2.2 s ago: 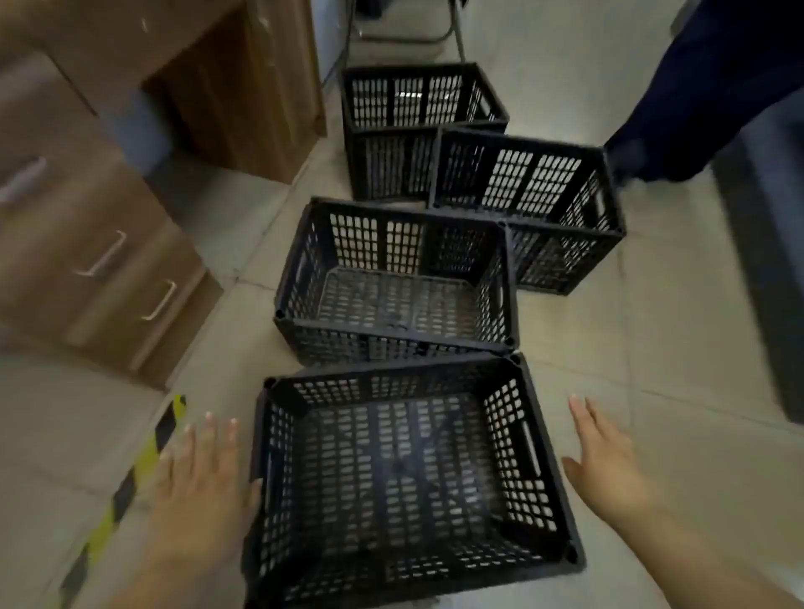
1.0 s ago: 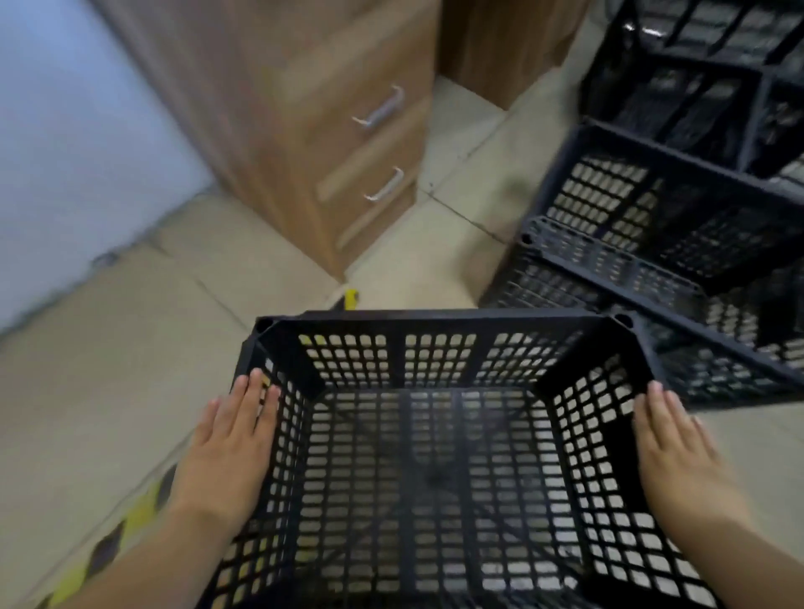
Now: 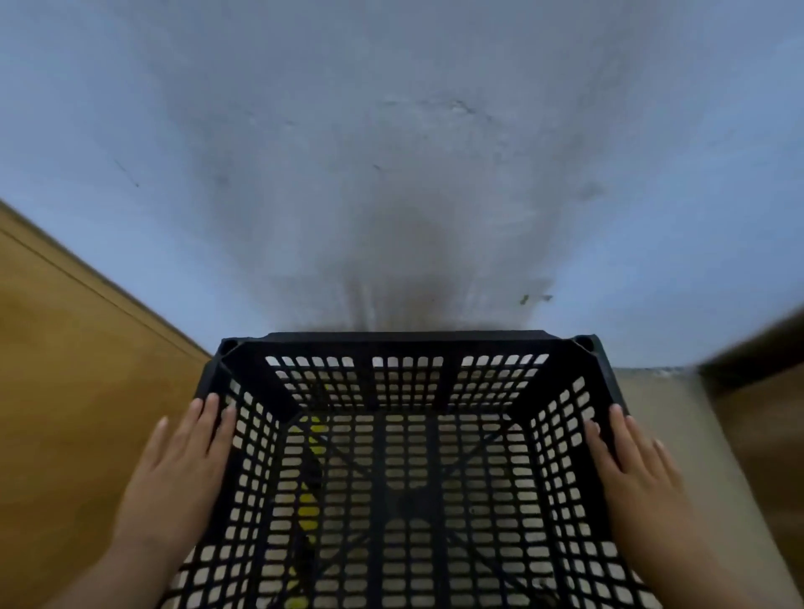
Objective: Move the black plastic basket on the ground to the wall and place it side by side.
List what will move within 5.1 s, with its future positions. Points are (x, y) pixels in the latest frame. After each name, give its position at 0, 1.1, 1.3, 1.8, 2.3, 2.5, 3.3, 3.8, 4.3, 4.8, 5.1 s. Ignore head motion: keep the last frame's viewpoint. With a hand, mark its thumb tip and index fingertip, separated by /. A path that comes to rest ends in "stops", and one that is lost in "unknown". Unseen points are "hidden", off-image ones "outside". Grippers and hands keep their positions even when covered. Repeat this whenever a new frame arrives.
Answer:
black plastic basket: (408, 483) (323, 410) stops
left hand: (198, 496)/(222, 411) (340, 356)/(335, 298) (464, 425)/(486, 340) unknown
right hand: (593, 503)/(592, 428) (544, 466)/(562, 397) outside unknown

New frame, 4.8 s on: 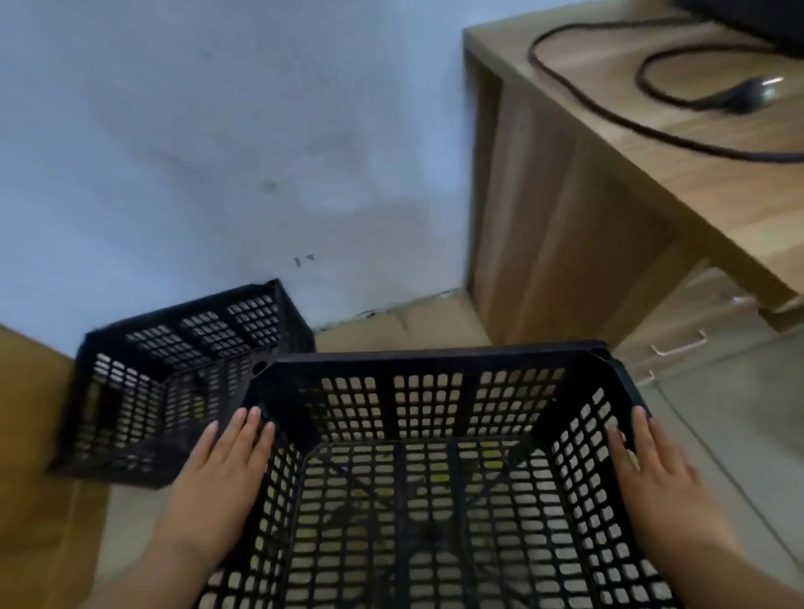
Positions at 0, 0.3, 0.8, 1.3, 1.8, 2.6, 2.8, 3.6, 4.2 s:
black plastic basket: (430, 496) (396, 437) (421, 339) (403, 325) (394, 327) (397, 314) stops
left hand: (204, 530)/(253, 452) (188, 464)/(229, 394) (289, 306)/(291, 313) (291, 335)/(298, 303) (291, 344)/(298, 309) (313, 321)/(302, 275) (338, 360)/(339, 303) outside outside
right hand: (632, 478)/(613, 411) (558, 382)/(543, 322) (546, 286)/(520, 263) (512, 308)/(491, 275) (478, 291)/(461, 259) (453, 309)/(449, 265) (466, 337)/(469, 276) unknown

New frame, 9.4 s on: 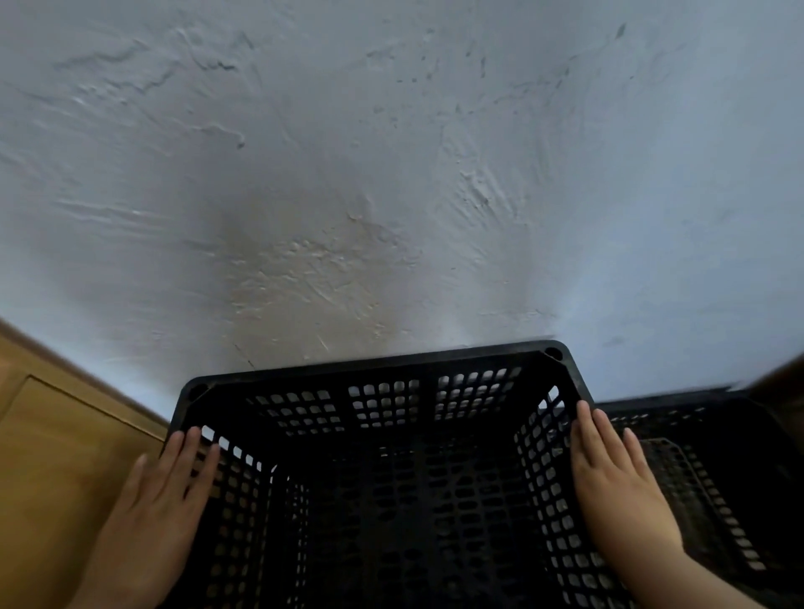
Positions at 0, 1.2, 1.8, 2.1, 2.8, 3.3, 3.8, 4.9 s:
left hand: (145, 568)/(208, 448) outside unknown
right hand: (617, 500)/(588, 425) outside unknown

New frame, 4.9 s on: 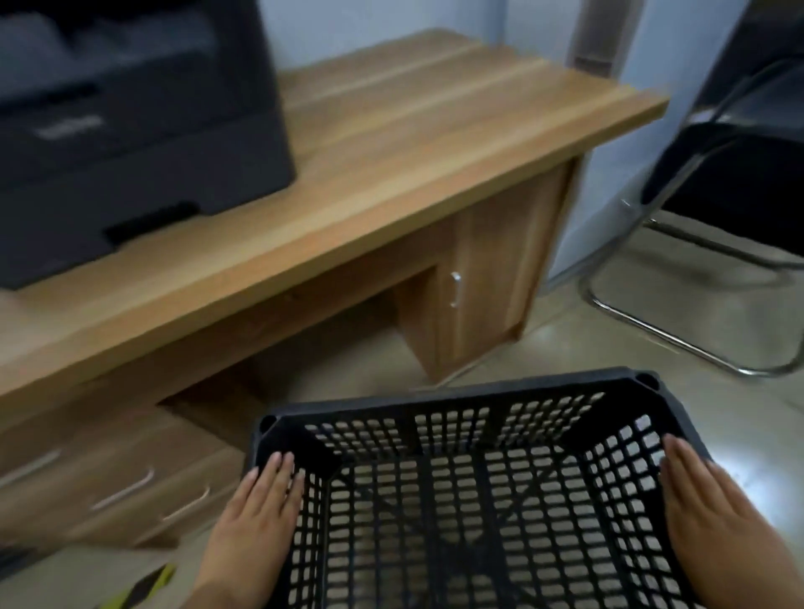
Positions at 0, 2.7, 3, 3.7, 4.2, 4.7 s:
black plastic basket: (465, 515) hidden outside outside outside outside

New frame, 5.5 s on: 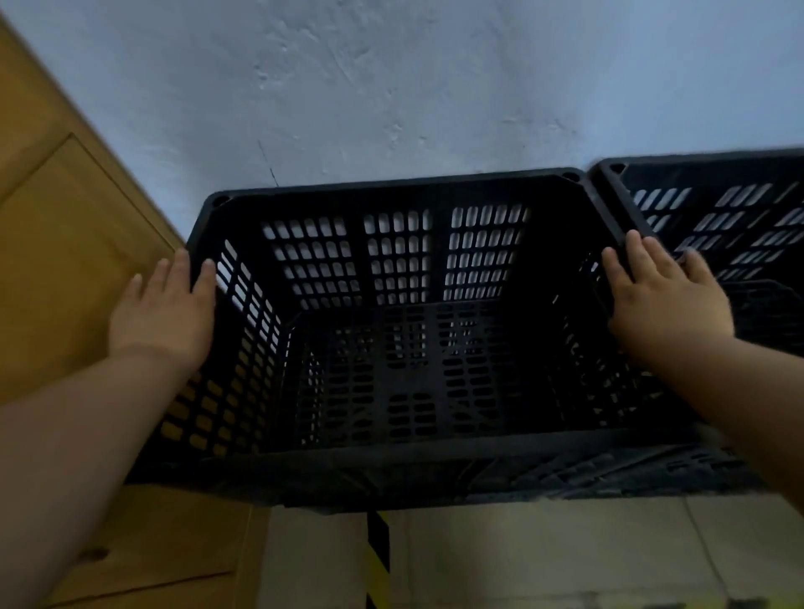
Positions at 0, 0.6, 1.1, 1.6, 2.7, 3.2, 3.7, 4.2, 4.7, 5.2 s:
black plastic basket: (402, 345) (417, 343) (409, 360) (415, 362) (406, 370) (366, 380) (353, 367) (370, 323) stops
black plastic basket: (729, 276) (729, 276) (729, 276) (729, 276) (729, 276) (729, 276) (729, 276) (729, 276) (786, 312) (798, 313)
left hand: (189, 322)/(205, 250) (210, 323)/(225, 247) (196, 324)/(209, 253) (202, 325)/(212, 252) (199, 337)/(208, 267) (160, 348)/(168, 281) (192, 354)/(185, 285) (639, 233)/(625, 162) (630, 294)/(620, 244) (630, 293)/(633, 240)
right hand: (614, 290)/(610, 238) (629, 279)/(622, 229) (625, 305)/(623, 261) (637, 322)/(628, 255) (624, 284)/(620, 223) (579, 292)/(578, 257) (575, 279)/(585, 207) outside outside outside

